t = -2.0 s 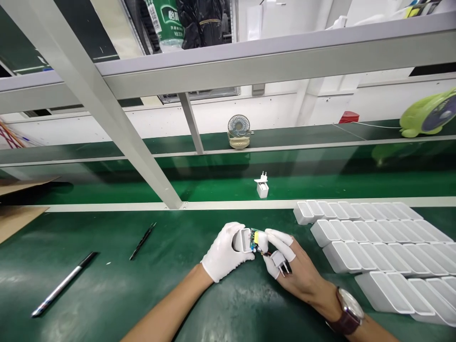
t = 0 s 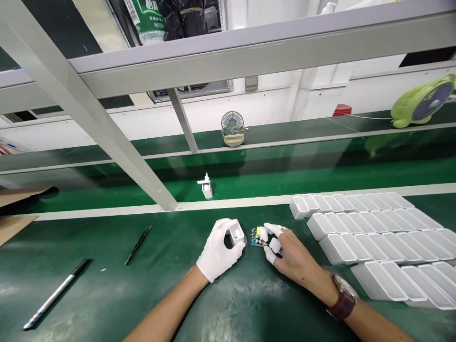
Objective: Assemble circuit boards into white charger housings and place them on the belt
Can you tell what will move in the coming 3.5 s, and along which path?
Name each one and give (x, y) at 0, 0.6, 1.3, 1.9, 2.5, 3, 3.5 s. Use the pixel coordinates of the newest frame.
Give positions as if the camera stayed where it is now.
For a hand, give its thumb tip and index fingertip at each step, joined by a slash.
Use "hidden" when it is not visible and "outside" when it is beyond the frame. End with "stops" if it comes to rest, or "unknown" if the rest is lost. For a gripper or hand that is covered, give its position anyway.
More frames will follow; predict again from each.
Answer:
white charger housing: (236, 233) (240, 241) (234, 236) (233, 234) (238, 242) stops
left hand: (237, 243)/(238, 223) (252, 258)/(241, 253) (240, 249)/(237, 249) (243, 243)/(231, 239) (234, 259)/(229, 237) (141, 222)/(143, 228) (251, 267)/(227, 215)
right hand: (271, 245)/(265, 226) (268, 253)/(259, 246) (267, 280)/(247, 271) (260, 282)/(255, 282) (261, 302)/(258, 309) (257, 304)/(249, 305) (267, 247)/(267, 225)

